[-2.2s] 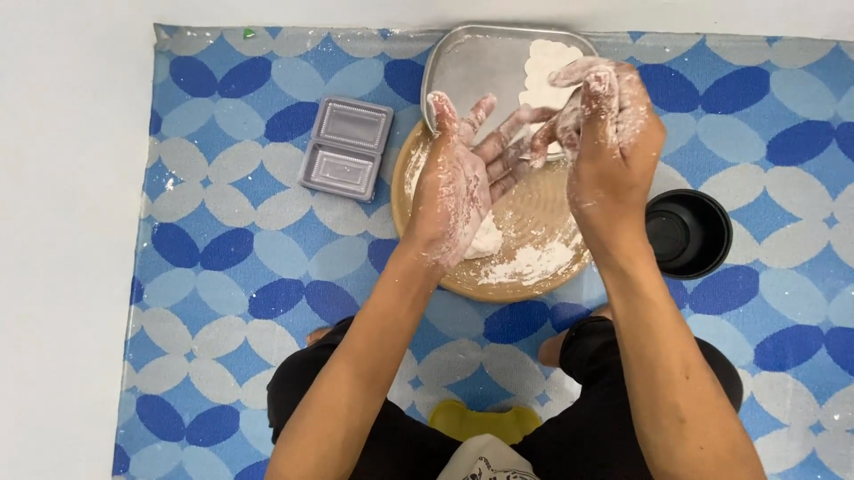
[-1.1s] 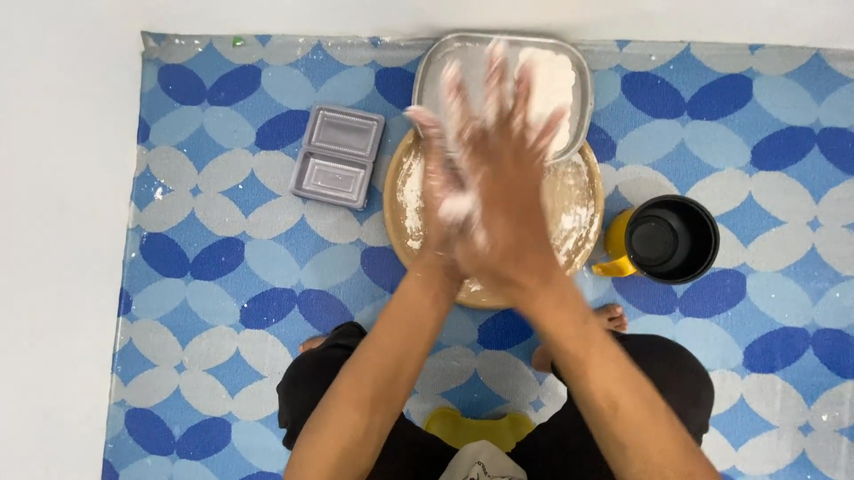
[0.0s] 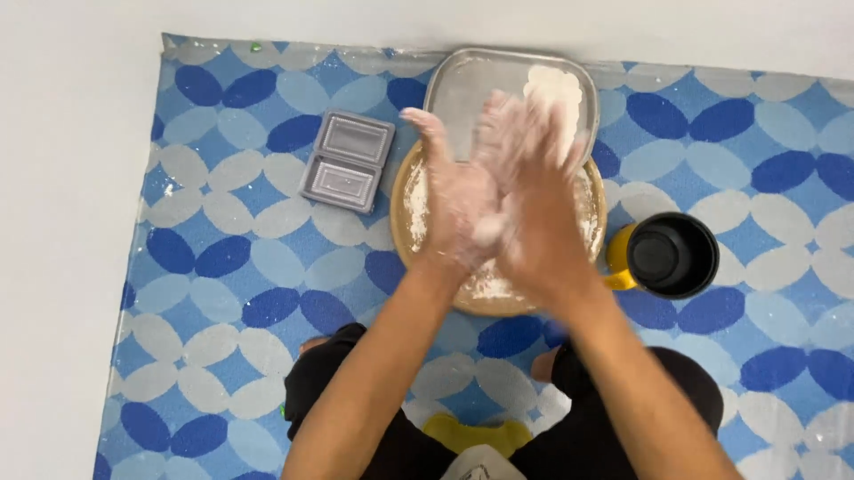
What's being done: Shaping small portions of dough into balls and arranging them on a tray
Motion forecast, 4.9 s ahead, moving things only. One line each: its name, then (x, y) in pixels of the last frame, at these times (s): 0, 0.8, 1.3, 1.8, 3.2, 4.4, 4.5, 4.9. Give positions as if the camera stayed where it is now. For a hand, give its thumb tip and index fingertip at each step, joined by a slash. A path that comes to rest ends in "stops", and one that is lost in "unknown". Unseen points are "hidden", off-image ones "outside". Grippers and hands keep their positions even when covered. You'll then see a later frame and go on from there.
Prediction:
small white dough piece: (488, 228) hidden hidden (504, 226) hidden (527, 163) (524, 164) (507, 171)
left hand: (414, 126)/(512, 98) (481, 163)/(506, 125) (463, 138)/(536, 116) (445, 144)/(552, 122) (456, 151)/(533, 160) (489, 145)/(486, 125) (489, 147)/(485, 126) (475, 136)/(486, 126)
right hand: (477, 208)/(506, 104) (448, 184)/(485, 84) (513, 159)/(546, 54) (661, 142)/(612, 41) (467, 194)/(531, 84) (509, 176)/(528, 144) (509, 175)/(529, 141) (504, 188)/(516, 150)

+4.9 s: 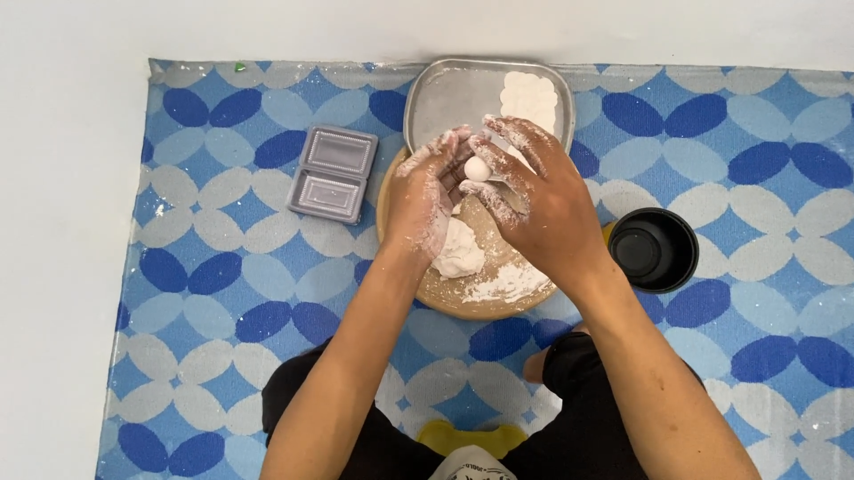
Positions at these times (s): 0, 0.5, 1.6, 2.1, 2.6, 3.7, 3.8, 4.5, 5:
small white dough piece: (476, 169) (486, 164) (495, 145) (500, 150) (486, 160) (480, 139) (484, 144) (489, 153) (494, 164)
left hand: (447, 141)/(458, 134) (452, 154)/(475, 149) (490, 162)/(469, 127) (478, 159)/(462, 121) (492, 167)/(469, 118) (474, 150)/(461, 127) (475, 158)/(462, 132) (471, 173)/(466, 148) (485, 182)/(478, 160)
right hand: (471, 180)/(478, 144) (482, 180)/(485, 148) (496, 161)/(506, 129) (495, 154)/(510, 134) (529, 153)/(514, 139) (486, 156)/(507, 123) (468, 175)/(494, 135) (501, 162)/(499, 149) (499, 157)/(500, 141)

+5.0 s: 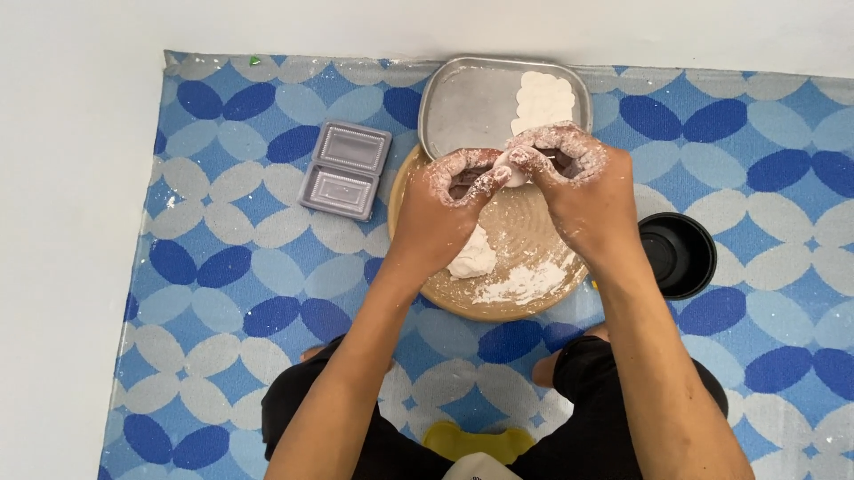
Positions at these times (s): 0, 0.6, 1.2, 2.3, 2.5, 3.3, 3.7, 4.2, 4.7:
small white dough piece: (512, 168) (516, 136) (514, 143) (509, 162) (506, 164) (510, 164) (514, 175) (507, 158) (502, 163)
left hand: (502, 186)/(496, 163) (511, 156)/(490, 133) (506, 163)/(494, 131) (498, 165)/(490, 134) (494, 161)/(485, 133) (495, 172)/(491, 142) (496, 177)/(482, 151) (498, 167)/(484, 135) (495, 167)/(488, 143)
right hand: (518, 161)/(520, 144) (526, 146)/(539, 129) (515, 160)/(538, 130) (508, 160)/(536, 146) (508, 154)/(528, 144) (522, 166)/(532, 147) (522, 155)/(536, 141) (512, 161)/(526, 148) (515, 177)/(527, 159)

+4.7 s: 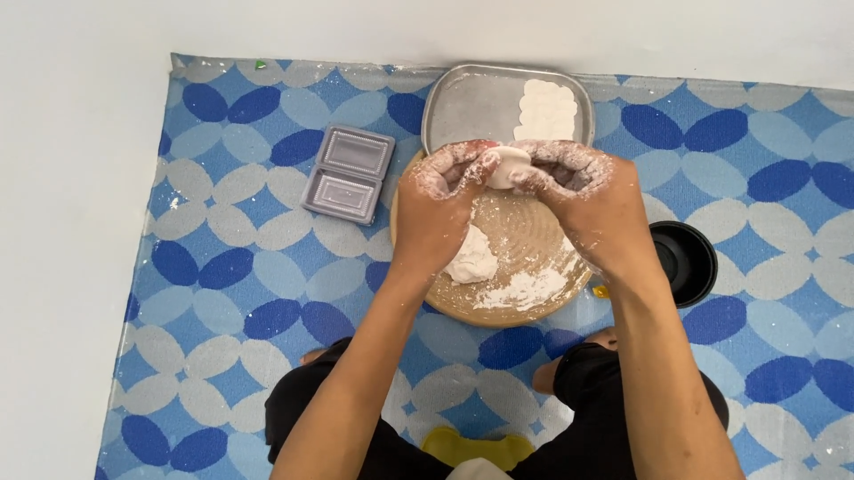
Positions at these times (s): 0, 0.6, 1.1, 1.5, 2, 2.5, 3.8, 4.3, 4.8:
left hand: (500, 170)/(494, 146) (494, 162)/(487, 138) (499, 167)/(477, 134) (522, 174)/(488, 134) (517, 182)/(495, 151) (515, 183)/(504, 163) (507, 190)/(481, 150) (491, 183)/(493, 158) (500, 178)/(493, 160)
right hand: (520, 180)/(531, 163) (511, 177)/(525, 151) (517, 166)/(533, 147) (539, 157)/(552, 138) (525, 162)/(540, 150) (526, 165)/(549, 146) (529, 179)/(537, 168) (537, 166)/(536, 165) (537, 162)/(533, 163)

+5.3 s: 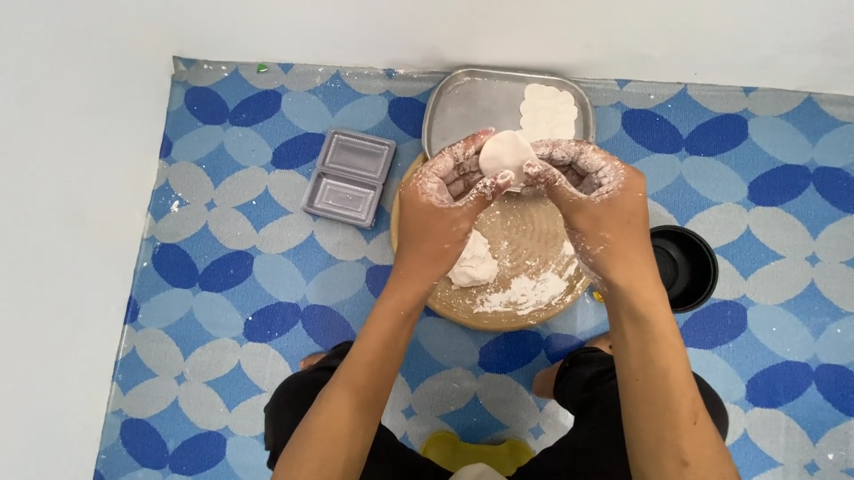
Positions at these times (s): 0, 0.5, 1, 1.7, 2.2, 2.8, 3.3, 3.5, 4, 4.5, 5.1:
small white dough piece: (507, 159) (515, 173) (510, 166) (531, 172) (518, 174) (520, 178) (503, 180) (498, 168) (514, 176) (515, 180) (522, 171)
left hand: (522, 176)/(488, 142) (525, 202)/(488, 148) (515, 179)/(484, 143) (519, 199)/(513, 157) (500, 179)/(500, 157) (500, 180)/(501, 154) (494, 174)/(497, 152) (486, 168)/(485, 148) (498, 185)/(492, 158) (497, 177)/(498, 161) (507, 199)/(500, 142)
right hand: (530, 169)/(537, 156) (536, 166)/(542, 161) (532, 168)/(539, 148) (540, 169)/(554, 150) (543, 172)/(551, 147) (549, 162)/(554, 132) (525, 176)/(538, 145) (511, 192)/(511, 161) (537, 173)/(536, 161) (542, 174)/(539, 157) (544, 180)/(555, 139)

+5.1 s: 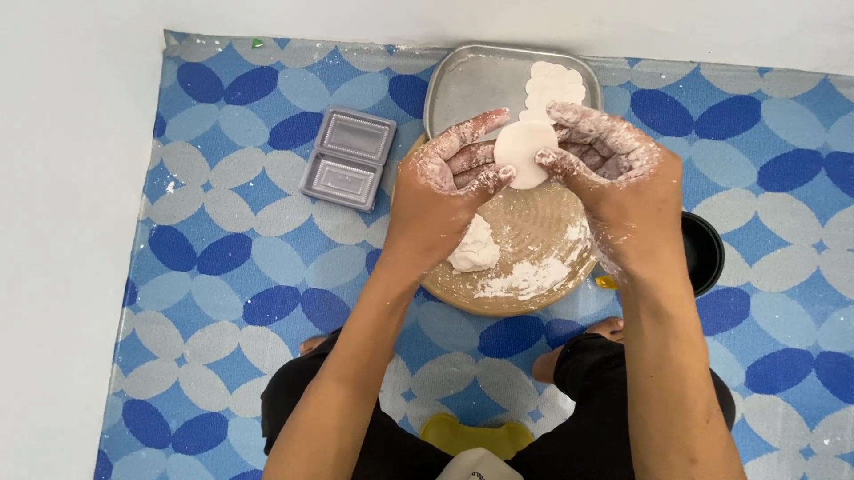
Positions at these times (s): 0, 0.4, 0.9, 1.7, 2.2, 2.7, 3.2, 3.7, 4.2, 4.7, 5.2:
small white dough piece: (524, 153) (525, 150) (512, 150) (508, 155) (494, 153) (519, 154) (526, 159) (516, 170) (517, 156) (552, 140) (563, 135)
left hand: (508, 183)/(501, 123) (507, 180)/(493, 120) (507, 175)/(483, 110) (504, 169)/(482, 111) (491, 158)/(472, 111) (505, 170)/(496, 138) (492, 171)/(497, 137) (497, 166)/(504, 145) (513, 187)/(501, 131) (541, 145)/(540, 114) (545, 141)/(539, 128)
right hand: (548, 163)/(560, 118) (550, 159)/(562, 122) (527, 179)/(546, 128) (533, 172)/(545, 130) (528, 166)/(537, 129) (547, 155)/(550, 137) (551, 153)/(554, 130) (543, 159)/(542, 139) (551, 165)/(554, 130) (594, 148)/(589, 120) (590, 136)/(588, 123)

